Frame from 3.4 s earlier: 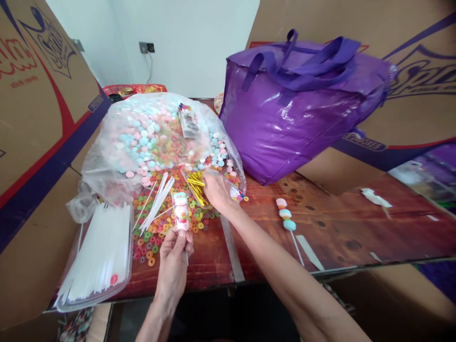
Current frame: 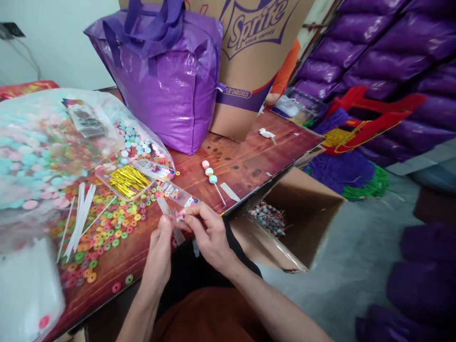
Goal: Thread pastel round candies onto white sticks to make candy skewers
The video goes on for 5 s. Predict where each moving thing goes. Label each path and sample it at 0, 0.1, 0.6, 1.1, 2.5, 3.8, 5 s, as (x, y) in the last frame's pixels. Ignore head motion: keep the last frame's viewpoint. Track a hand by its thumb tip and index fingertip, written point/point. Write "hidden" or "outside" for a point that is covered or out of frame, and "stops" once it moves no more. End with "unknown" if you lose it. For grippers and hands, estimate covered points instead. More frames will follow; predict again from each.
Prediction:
pastel candy skewer: (181, 219) (184, 216) (272, 203) hidden hidden hidden hidden
clear printed candy wrapper: (182, 217) (185, 211) (274, 198) hidden hidden hidden hidden
pink, white and blue candy skewer: (210, 174) (210, 174) (210, 174) (210, 174) (210, 174) (189, 214) (179, 219)
clear printed candy wrapper: (178, 195) (178, 195) (179, 195) (191, 204) (168, 221) (148, 210) (150, 213)
right hand: (188, 216)/(185, 224) (193, 218)/(187, 226) (268, 214)/(260, 217) (200, 208)/(201, 207) (187, 214)/(190, 221) (215, 222)/(209, 224) (205, 223)/(204, 235)

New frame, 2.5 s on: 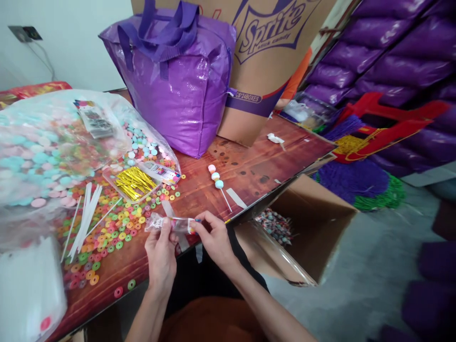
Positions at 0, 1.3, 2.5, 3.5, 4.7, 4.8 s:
pink, white and blue candy skewer: (216, 178) (194, 220) (184, 225) (183, 225) (177, 229) (177, 226)
clear printed candy wrapper: (173, 225) (152, 214) (153, 216) (153, 217) (158, 216) (158, 214)
left hand: (172, 218)/(169, 225) (143, 208)/(143, 215) (149, 209)/(151, 213) (144, 208)/(149, 213) (163, 214)/(165, 213) (167, 214)/(168, 212)
right hand: (193, 220)/(196, 227) (222, 230)/(216, 232) (211, 230)/(210, 243) (210, 230)/(210, 242) (198, 241)/(198, 254) (197, 239)/(197, 252)

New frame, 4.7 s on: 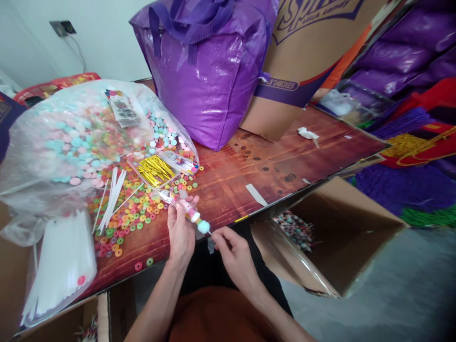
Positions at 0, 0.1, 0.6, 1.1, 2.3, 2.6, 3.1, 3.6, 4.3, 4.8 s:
pink, white and blue candy skewer: (195, 218) (195, 215) (195, 214) (194, 218) (196, 210) (197, 213) (194, 210) stops
left hand: (182, 202)/(184, 202) (186, 202)/(186, 200) (193, 204)/(196, 205) (187, 203)/(191, 201) (193, 201)/(199, 203) (183, 198)/(191, 200) (192, 204)/(198, 206) (192, 206)/(200, 206) (181, 201)/(185, 201) (186, 202)/(190, 203)
right hand: (215, 232)/(214, 244) (214, 230)/(213, 242) (214, 232)/(212, 243) (208, 238)/(208, 250) (216, 225)/(212, 235) (219, 229)/(213, 237) (210, 225)/(203, 231) (208, 224)/(202, 233) (211, 225)/(206, 231) (210, 223)/(209, 235)

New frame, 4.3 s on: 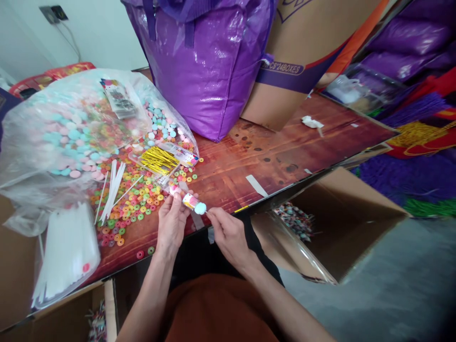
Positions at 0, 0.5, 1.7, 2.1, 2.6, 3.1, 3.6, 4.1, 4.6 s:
pink, white and blue candy skewer: (190, 201) (192, 201) (188, 203) (187, 200) (185, 197) (189, 194) (186, 193) (185, 193) (184, 196)
left hand: (181, 192)/(184, 192) (185, 193)/(190, 194) (179, 193)/(187, 196) (188, 197)/(192, 196) (191, 200)/(197, 196) (190, 197)/(196, 193) (191, 195)/(194, 192) (185, 193)/(184, 191) (185, 193)/(184, 193)
right hand: (210, 215)/(206, 221) (210, 213)/(209, 224) (205, 213)/(202, 219) (204, 212)/(199, 217) (200, 212)/(196, 216) (202, 208)/(202, 219) (199, 205)/(199, 214) (199, 207)/(199, 213) (200, 212)/(192, 204)

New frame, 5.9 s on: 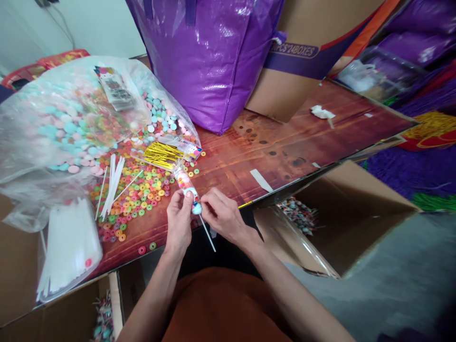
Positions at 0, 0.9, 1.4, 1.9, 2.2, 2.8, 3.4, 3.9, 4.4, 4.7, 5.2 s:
pink, white and blue candy skewer: (191, 194) (190, 194) (191, 195) (190, 195) (186, 193) (185, 187) (184, 180) (184, 177) (175, 183) (178, 182) (173, 184)
clear printed candy wrapper: (185, 182) (185, 184) (186, 184) (184, 184) (178, 183) (180, 180) (183, 176) (183, 176) (175, 182) (178, 181) (175, 185)
left hand: (191, 192)/(192, 194) (189, 189)/(191, 196) (191, 191)/(191, 195) (188, 189)/(190, 195) (185, 187)/(186, 191) (189, 190)/(198, 194) (187, 196)/(190, 196) (195, 207)/(196, 211) (188, 204)/(190, 209) (191, 208)/(192, 217) (174, 210)/(180, 210)
right hand: (205, 203)/(201, 210) (208, 204)/(197, 204) (206, 204)/(200, 209) (214, 198)/(213, 204) (205, 223)/(207, 228) (203, 211)/(197, 217) (198, 207)/(195, 217) (201, 201)/(202, 216) (194, 207)/(192, 217) (194, 212)/(197, 224) (190, 213)/(194, 227)

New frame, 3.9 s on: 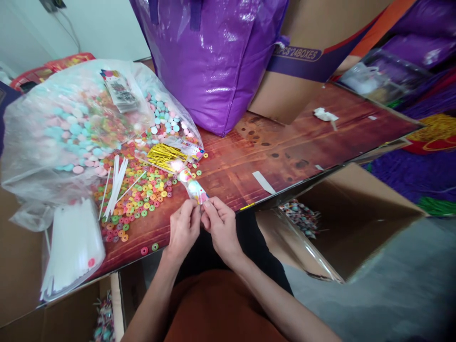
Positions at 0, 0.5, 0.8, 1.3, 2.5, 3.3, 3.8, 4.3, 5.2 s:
pink, white and blue candy skewer: (187, 179) (178, 184) (182, 183) (177, 185) (162, 193) (127, 195) (133, 191) (174, 186) (202, 187)
clear printed candy wrapper: (187, 178) (178, 183) (182, 182) (178, 186) (161, 192) (126, 193) (133, 188) (175, 182) (203, 183)
gold twist tie: hidden hidden hidden hidden hidden hidden (164, 167) (170, 207) (200, 209)
left hand: (198, 208)/(199, 212) (191, 206)/(193, 210) (194, 209)/(195, 219) (177, 211)/(183, 211) (183, 206)/(187, 198) (133, 208)/(136, 217) (135, 205)/(140, 209) (168, 204)/(167, 206) (202, 205)/(200, 207)
right hand: (204, 202)/(205, 217) (197, 208)/(195, 218) (198, 213)/(201, 226) (194, 215)/(197, 229) unknown

